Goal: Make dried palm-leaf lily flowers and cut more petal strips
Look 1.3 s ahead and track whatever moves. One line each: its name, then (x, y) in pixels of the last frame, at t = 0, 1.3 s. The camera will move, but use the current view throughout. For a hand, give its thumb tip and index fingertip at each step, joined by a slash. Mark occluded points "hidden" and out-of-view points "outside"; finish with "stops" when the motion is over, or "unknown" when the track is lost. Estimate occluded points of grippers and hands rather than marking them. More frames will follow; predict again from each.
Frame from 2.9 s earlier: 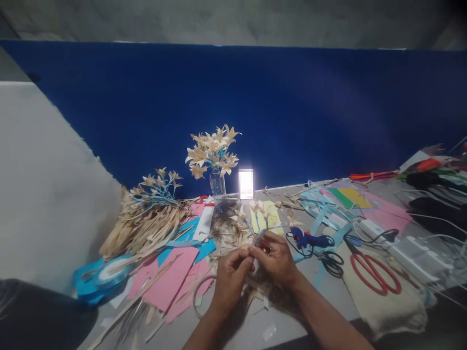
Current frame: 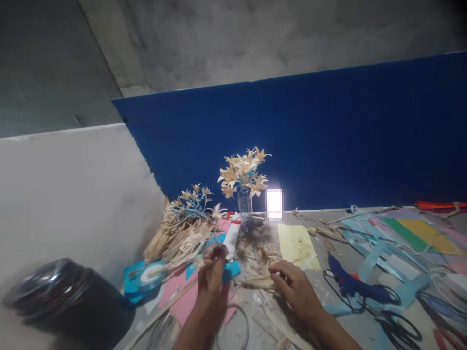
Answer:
palm-leaf lily sprig with blue stem: (217, 228) (213, 200)
left hand: (221, 244)/(222, 247) (223, 212)/(220, 211)
right hand: (273, 274)/(269, 276) (268, 284)/(266, 290)

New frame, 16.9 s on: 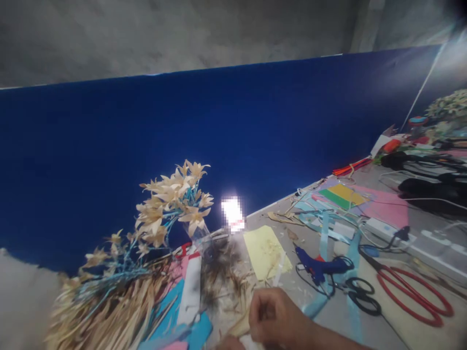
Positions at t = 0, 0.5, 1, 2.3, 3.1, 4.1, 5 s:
small dried palm-leaf strip: (239, 327) outside outside outside outside outside outside

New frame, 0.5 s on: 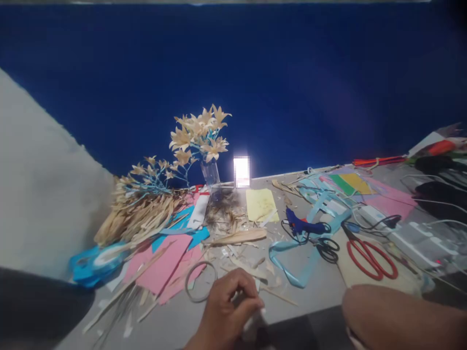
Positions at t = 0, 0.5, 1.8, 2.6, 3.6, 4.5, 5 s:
small dried palm-leaf strip: (227, 244) (228, 262) (237, 269) (237, 255) (231, 260) (237, 259) (240, 254)
left hand: (260, 296)/(252, 305) (221, 251)/(224, 266) (223, 250)/(222, 260) (234, 250)/(234, 260) (226, 250)/(227, 252) (231, 255)/(225, 271) (234, 251)/(232, 266)

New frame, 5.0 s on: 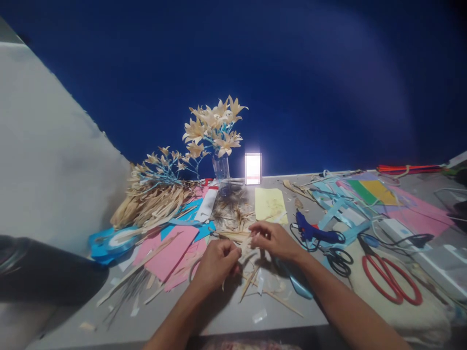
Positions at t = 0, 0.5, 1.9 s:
black flask with shiny lid: (47, 270) (47, 270) (243, 247)
right hand: (255, 234)/(251, 232) (257, 227)/(260, 238) (225, 259)/(262, 224)

